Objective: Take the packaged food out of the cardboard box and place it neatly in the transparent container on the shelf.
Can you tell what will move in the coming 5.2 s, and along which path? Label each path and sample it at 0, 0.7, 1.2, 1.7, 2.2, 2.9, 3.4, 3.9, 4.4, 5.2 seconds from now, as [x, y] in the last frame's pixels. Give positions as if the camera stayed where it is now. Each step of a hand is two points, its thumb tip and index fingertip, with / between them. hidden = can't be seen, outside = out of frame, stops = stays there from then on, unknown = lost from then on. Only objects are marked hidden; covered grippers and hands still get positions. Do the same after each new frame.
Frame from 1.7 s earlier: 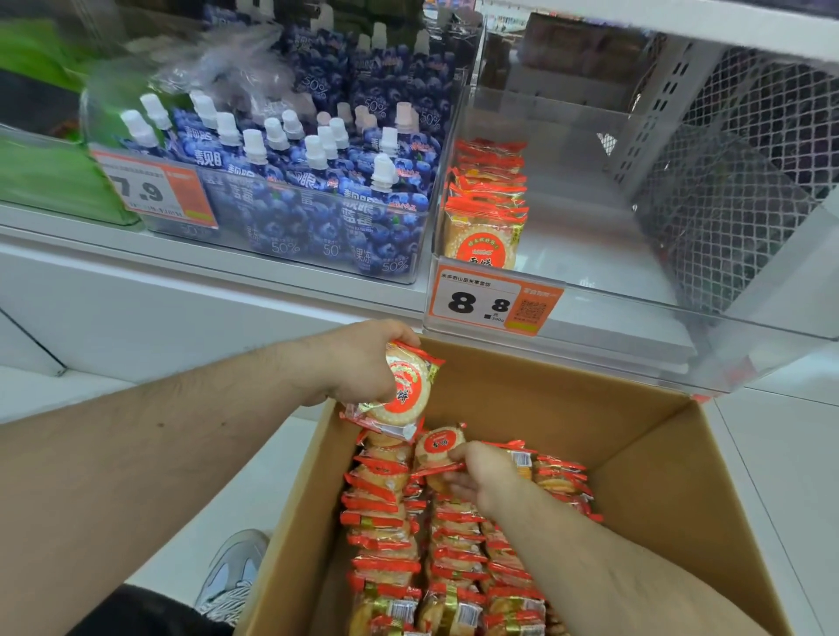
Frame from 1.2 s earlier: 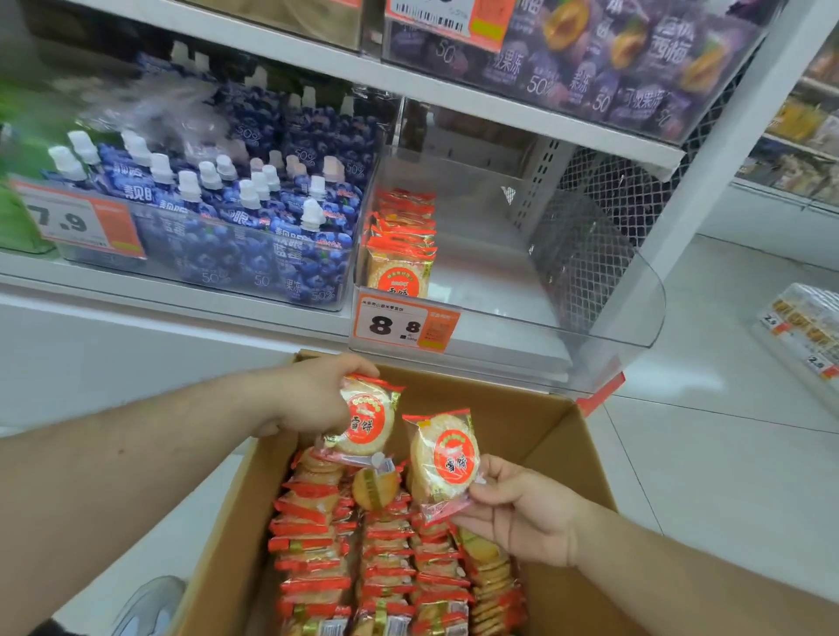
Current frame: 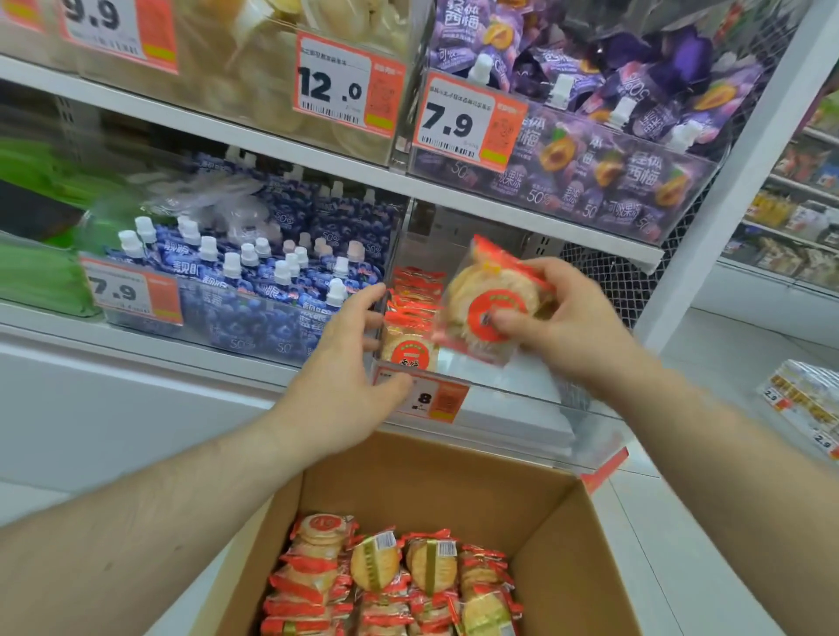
red-edged rice cracker packet: [505, 269] [414, 320] hidden hidden hidden hidden hidden hidden hidden hidden
red-edged rice cracker packet: [488, 308] [413, 342] [407, 346] [411, 353] stops
red-edged rice cracker packet: [375, 561] [375, 561] [375, 561] [375, 561] [376, 561] [363, 536] [359, 528] [357, 502] [384, 489] [496, 325]
red-edged rice cracker packet: [433, 564] [433, 564] [433, 564] [433, 564] [433, 564] [433, 564] [428, 554] [454, 518] [434, 485] [480, 362]
left hand: [411, 374]/[388, 281] [366, 403]/[403, 354] [372, 401]/[403, 350] [400, 453]/[425, 436] [381, 516]/[390, 503] [384, 501]/[366, 455] [359, 507]/[380, 486] [343, 485]/[381, 460] [370, 490]/[419, 433] [411, 389]/[408, 325]
right hand: [488, 321]/[503, 275] [404, 366]/[434, 314] [403, 370]/[435, 302] [460, 330]/[466, 297] [394, 561]/[410, 529] [369, 537]/[386, 538] [444, 524]/[430, 560] [456, 523]/[467, 491] [451, 468]/[432, 458] [480, 388]/[504, 320]

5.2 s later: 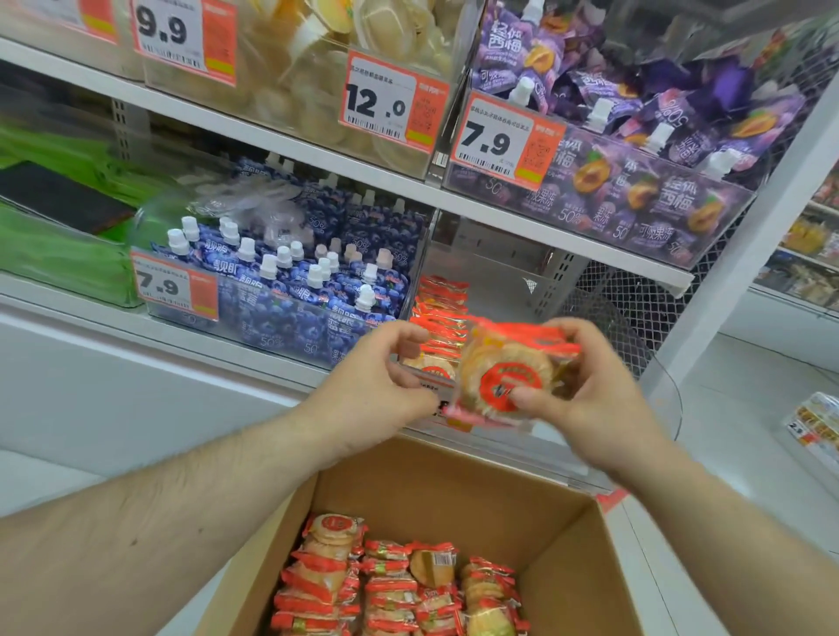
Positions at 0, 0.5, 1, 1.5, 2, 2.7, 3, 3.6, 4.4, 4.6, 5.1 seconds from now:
red-edged rice cracker packet: [524, 341] [456, 349] hidden hidden hidden hidden hidden hidden hidden hidden hidden
red-edged rice cracker packet: [506, 376] [463, 368] [452, 374] [441, 368] stops
red-edged rice cracker packet: [489, 623] [489, 623] [489, 623] [489, 623] [489, 623] [489, 623] [489, 623] [489, 623] [390, 560] [378, 538] [388, 547]
left hand: [436, 398]/[437, 335] [412, 405]/[427, 360] [411, 403]/[426, 362] [420, 395]/[427, 357] [417, 373]/[420, 358] [421, 369]/[414, 362] [417, 365]/[415, 357] [429, 537]/[447, 536] [415, 523]/[409, 517] [377, 528]/[402, 506] [371, 552]/[411, 522]
right hand: [504, 401]/[531, 336] [479, 398]/[468, 360] [454, 357]/[452, 386] [445, 364]/[441, 386] [435, 369]/[429, 386] [439, 373]/[441, 398] [429, 372]/[432, 395] [474, 554]/[481, 560] [370, 568]/[392, 558] [411, 599]/[418, 580] outside

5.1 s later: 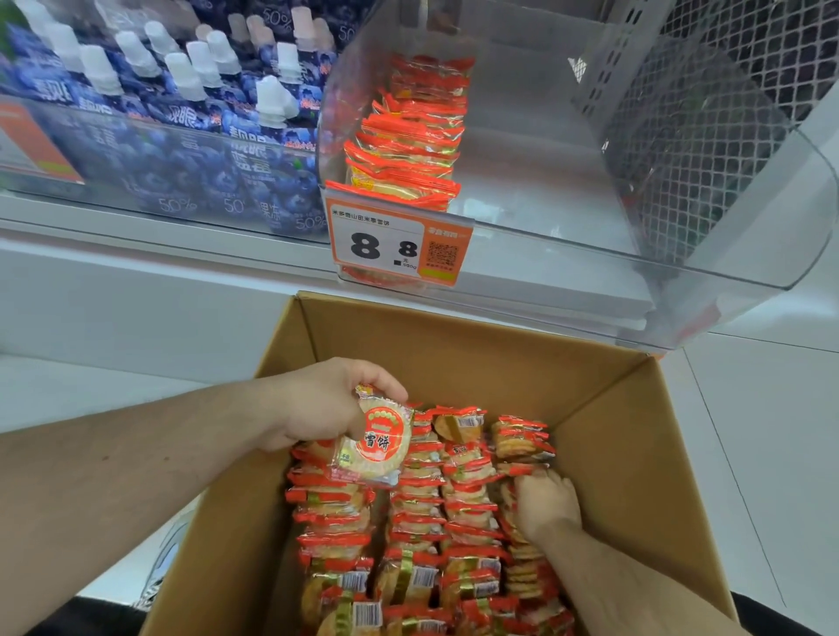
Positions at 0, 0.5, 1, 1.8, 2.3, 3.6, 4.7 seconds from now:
red-edged rice cracker packet: [374, 441] [328, 404] [373, 414] [612, 21] hidden hidden hidden
red-edged rice cracker packet: [514, 492] [480, 391] [453, 354] [576, 104] [503, 129] [486, 123] [486, 123]
left hand: [359, 443]/[405, 407] [331, 400]/[383, 348] [440, 360]/[452, 288] [362, 116]/[347, 19] [329, 148]/[335, 57] [413, 374]/[441, 373] [415, 386]/[383, 352]
right hand: [515, 488]/[515, 486] [535, 426]/[520, 430] [470, 421]/[465, 410] [566, 127]/[595, 96] [507, 143]/[521, 129] [469, 346]/[479, 356] [415, 450]/[415, 432]

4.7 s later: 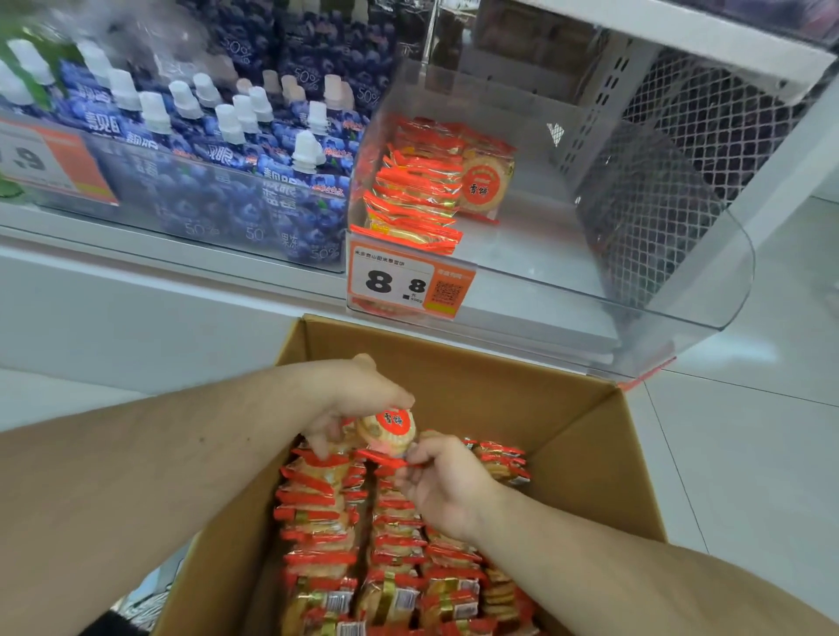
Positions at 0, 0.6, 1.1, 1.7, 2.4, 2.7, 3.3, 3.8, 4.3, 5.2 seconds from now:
red-edged rice cracker packet: [387, 433] [378, 427] [382, 402] [419, 392] [439, 310] [410, 303] hidden hidden hidden hidden
red-edged rice cracker packet: hidden [488, 473] [494, 450] [534, 412] [495, 321] [464, 333] [568, 177] [491, 197] [485, 190] [481, 196]
left hand: [412, 406]/[380, 374] [381, 417]/[408, 386] [368, 397]/[414, 356] [397, 406]/[459, 330] [487, 358]/[472, 253] [466, 345]/[468, 253] [385, 184]/[360, 114] [351, 203]/[367, 134] [359, 197]/[374, 131] [396, 441]/[418, 440]
right hand: [406, 468]/[407, 451] [485, 475]/[494, 470] [528, 472]/[525, 460] [585, 446]/[606, 428] [482, 405]/[506, 408] [515, 392]/[575, 382] [553, 197]/[566, 184] [478, 207]/[499, 205] [477, 222]/[484, 214] [459, 437]/[458, 442]

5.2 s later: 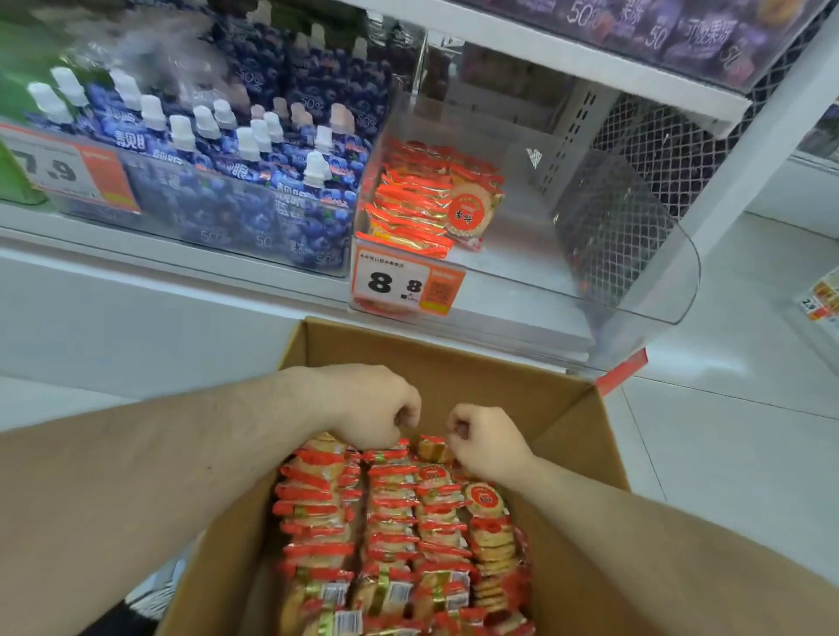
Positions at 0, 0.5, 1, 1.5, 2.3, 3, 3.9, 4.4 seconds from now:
red-edged rice cracker packet: [484, 498] [496, 499] [394, 426] [373, 425] [411, 412] [439, 350] hidden hidden
red-edged rice cracker packet: hidden hidden [441, 483] [437, 492] [506, 401] [479, 374] [477, 222] [471, 221]
left hand: [395, 428]/[415, 428] [371, 443]/[389, 441] [401, 408]/[389, 417] [382, 434]/[399, 390] [395, 417]/[443, 362] [474, 389]/[502, 287] [392, 293]/[419, 238] [398, 289]/[422, 240]
right hand: [451, 430]/[450, 435] [455, 503]/[443, 490] [428, 434]/[435, 417] [445, 479]/[453, 490] [509, 441]/[495, 417] [481, 393]/[477, 347] [472, 227]/[490, 223] [461, 239]/[480, 221]

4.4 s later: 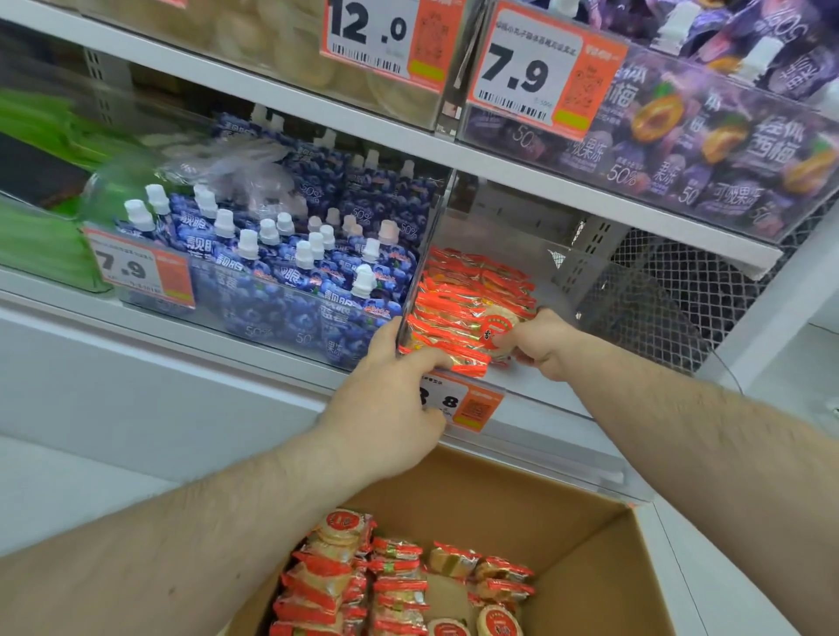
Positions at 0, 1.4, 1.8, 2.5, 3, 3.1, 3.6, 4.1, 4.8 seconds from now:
red-edged rice cracker packet: [448, 628] [443, 634] outside [413, 554] [417, 547] [426, 543] [441, 529] [471, 516] [644, 316]
red-edged rice cracker packet: [498, 623] [498, 623] [499, 624] [500, 627] [507, 619] [508, 602] [557, 535] [520, 551] [604, 349]
right hand: [490, 344]/[508, 327] outside/[447, 634] [469, 633]/[460, 631] [496, 613]/[498, 606] [531, 607]/[521, 589] [532, 607]/[522, 574] [585, 576]/[543, 516] [521, 595]/[544, 565] [611, 352]/[630, 322]

